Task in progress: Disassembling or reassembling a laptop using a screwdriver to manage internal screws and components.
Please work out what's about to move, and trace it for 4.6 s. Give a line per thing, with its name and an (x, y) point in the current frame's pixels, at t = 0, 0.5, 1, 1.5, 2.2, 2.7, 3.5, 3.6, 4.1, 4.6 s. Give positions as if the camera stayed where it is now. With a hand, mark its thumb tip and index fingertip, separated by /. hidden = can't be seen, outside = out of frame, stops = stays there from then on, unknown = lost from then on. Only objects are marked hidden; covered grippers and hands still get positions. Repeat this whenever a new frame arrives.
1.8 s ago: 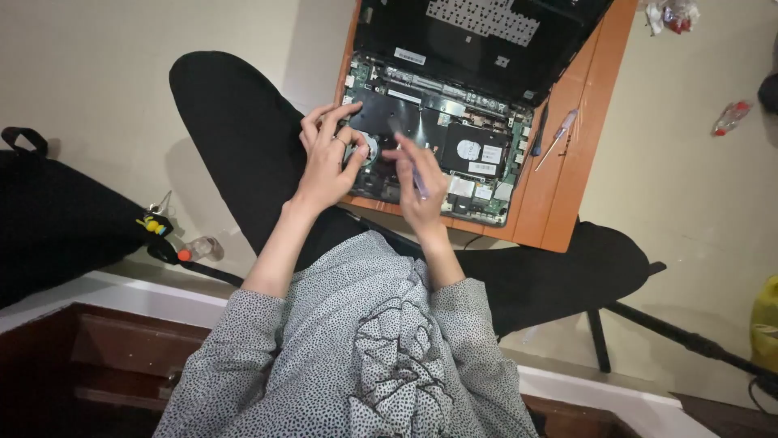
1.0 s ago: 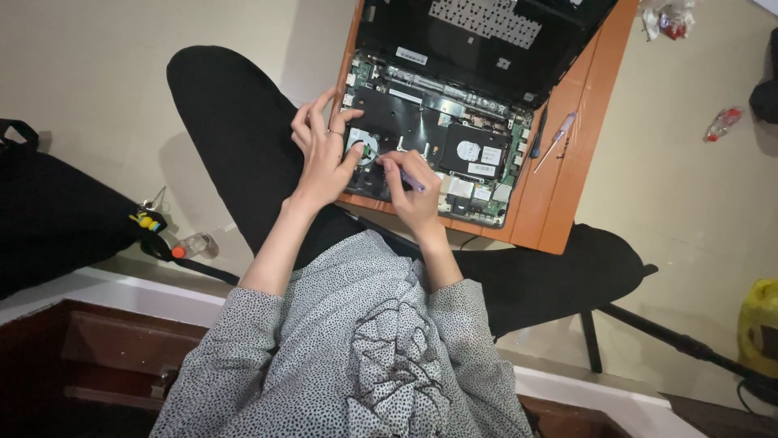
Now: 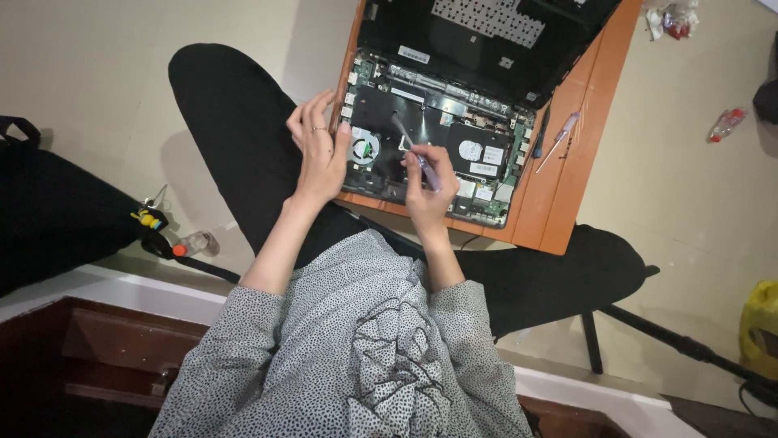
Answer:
purple-handled screwdriver: (417, 155) (409, 163) (402, 158) (397, 153) (390, 142) stops
left hand: (349, 123)/(338, 92) (336, 119)/(324, 95) (335, 115)/(328, 94) (339, 116)/(344, 100) (342, 167)/(349, 163) stops
right hand: (409, 154)/(412, 149) (394, 157)/(396, 154) (393, 157)/(396, 150) (383, 153)/(391, 143) (380, 143)/(383, 137) (381, 142)/(381, 137) (377, 149)/(379, 144) stops

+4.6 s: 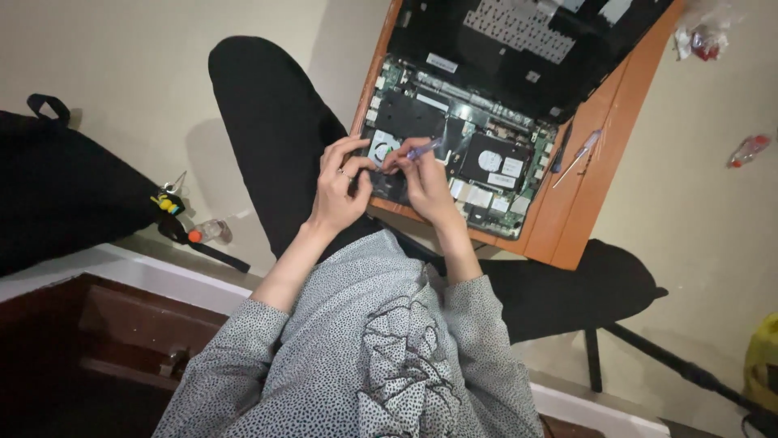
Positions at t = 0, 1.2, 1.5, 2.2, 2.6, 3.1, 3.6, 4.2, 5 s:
left hand: (366, 168)/(373, 169) (357, 167)/(370, 172) (358, 177)/(365, 166) (356, 176)/(370, 181) stops

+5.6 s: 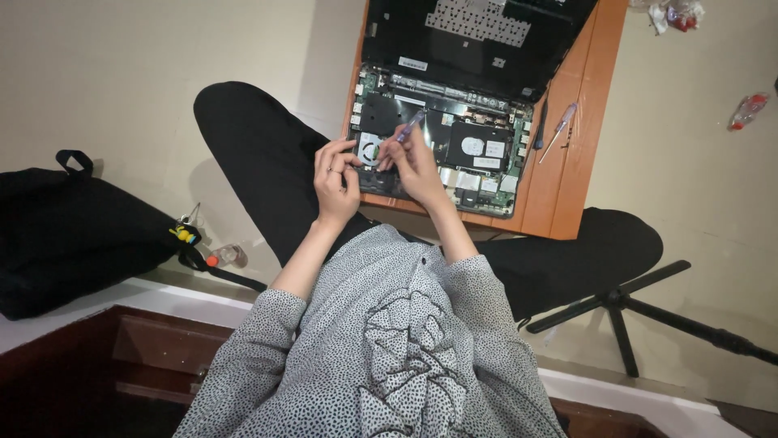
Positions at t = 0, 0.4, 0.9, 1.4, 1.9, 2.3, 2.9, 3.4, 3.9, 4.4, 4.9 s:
purple-handled screwdriver: (399, 140) (408, 138) (398, 141) (397, 143) (400, 145) (415, 145) (482, 176) (481, 177) (473, 177) (473, 176) (482, 195)
left hand: (346, 163)/(360, 168) (346, 164)/(363, 167) (348, 164)/(368, 167) (349, 162)/(368, 170) (347, 162)/(373, 171) (360, 163)/(374, 173) (368, 166)/(372, 176) (347, 163)/(369, 161) stops
right hand: (391, 140)/(390, 136) (402, 137)/(404, 132) (385, 142)/(390, 138) (384, 144)/(388, 142) (386, 147)/(390, 146) (407, 138)/(411, 137) (476, 166)/(477, 167) (471, 169)/(466, 171) (467, 171)/(463, 176) (464, 171)/(466, 171) (471, 193)/(472, 186)

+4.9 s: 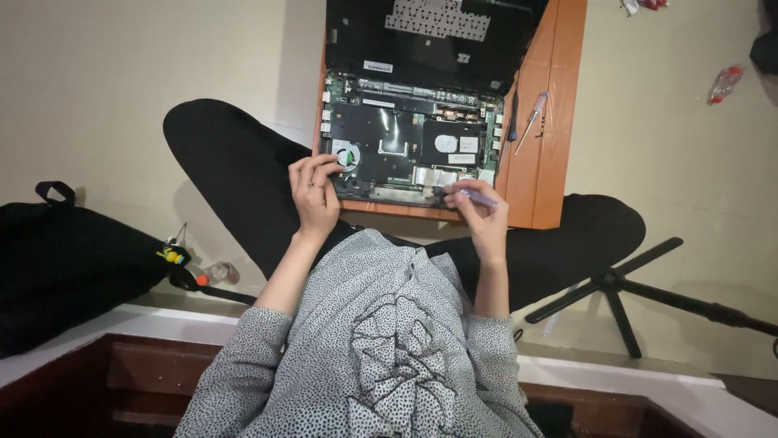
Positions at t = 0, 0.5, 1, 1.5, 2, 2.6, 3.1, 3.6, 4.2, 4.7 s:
purple-handled screwdriver: (463, 192) (450, 174) (447, 155) (446, 149) (436, 209) (418, 215) (432, 209) (423, 215) (417, 216) (431, 206)
right hand: (452, 191)/(453, 184) (446, 168)/(436, 167) (449, 150)/(449, 148) (443, 146)/(448, 143) (419, 198)/(422, 196) (411, 218)/(412, 215) (426, 204)/(431, 199) (417, 214)/(420, 209) (410, 218)/(414, 214) (426, 204)/(431, 199)

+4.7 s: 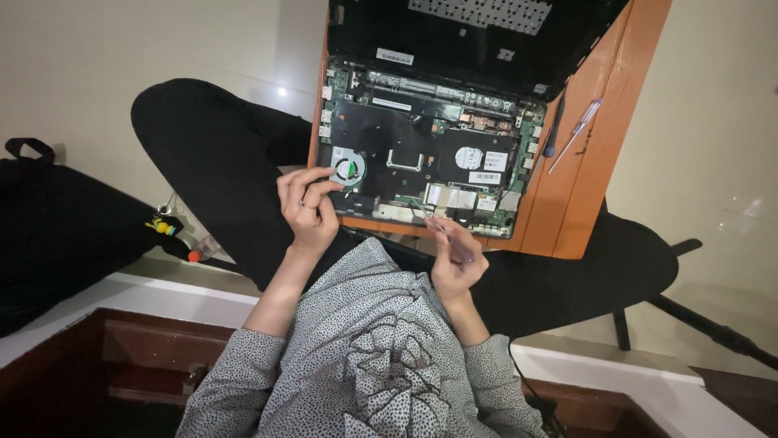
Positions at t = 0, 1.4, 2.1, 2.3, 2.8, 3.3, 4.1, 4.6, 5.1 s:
purple-handled screwdriver: (444, 232) (442, 214) (433, 228) (429, 231) (432, 236) (435, 241) (431, 243) (427, 243) (444, 240)
right hand: (438, 230)/(444, 225) (444, 212)/(448, 209) (424, 224)/(431, 221) (423, 227)/(428, 225) (424, 232)/(431, 228) (429, 237)/(435, 234) (426, 240)/(429, 236) (422, 242)/(426, 238) (438, 239)/(443, 232)

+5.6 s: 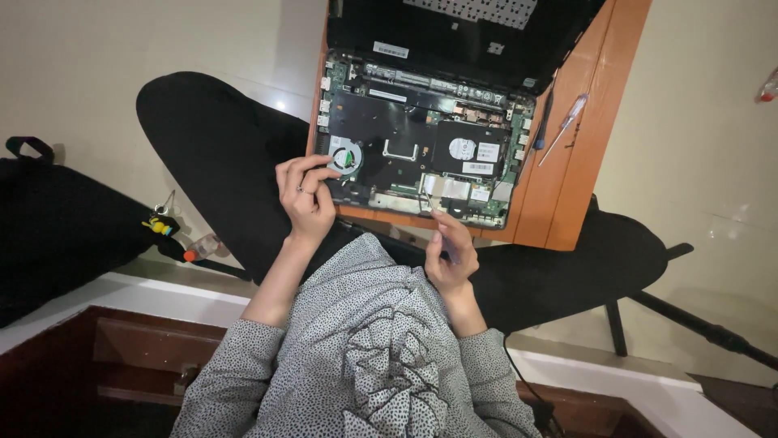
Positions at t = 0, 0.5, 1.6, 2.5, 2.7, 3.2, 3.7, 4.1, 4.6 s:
purple-handled screwdriver: (440, 231) (453, 223) (427, 227) (481, 207) (478, 185) (460, 174) (460, 165) (468, 189) (491, 194)
left hand: (314, 171)/(341, 177) (314, 171)/(341, 178) (313, 171)/(340, 178) (318, 168)/(341, 169) (316, 164)/(334, 162) (320, 165)/(324, 148) stops
right hand: (436, 229)/(439, 223) (454, 221)/(458, 216) (420, 217)/(421, 212) (489, 202)/(476, 194) (465, 191)/(457, 184) (447, 189)/(443, 182) (427, 188)/(442, 176) (446, 186)/(450, 175) (483, 184)/(498, 171)

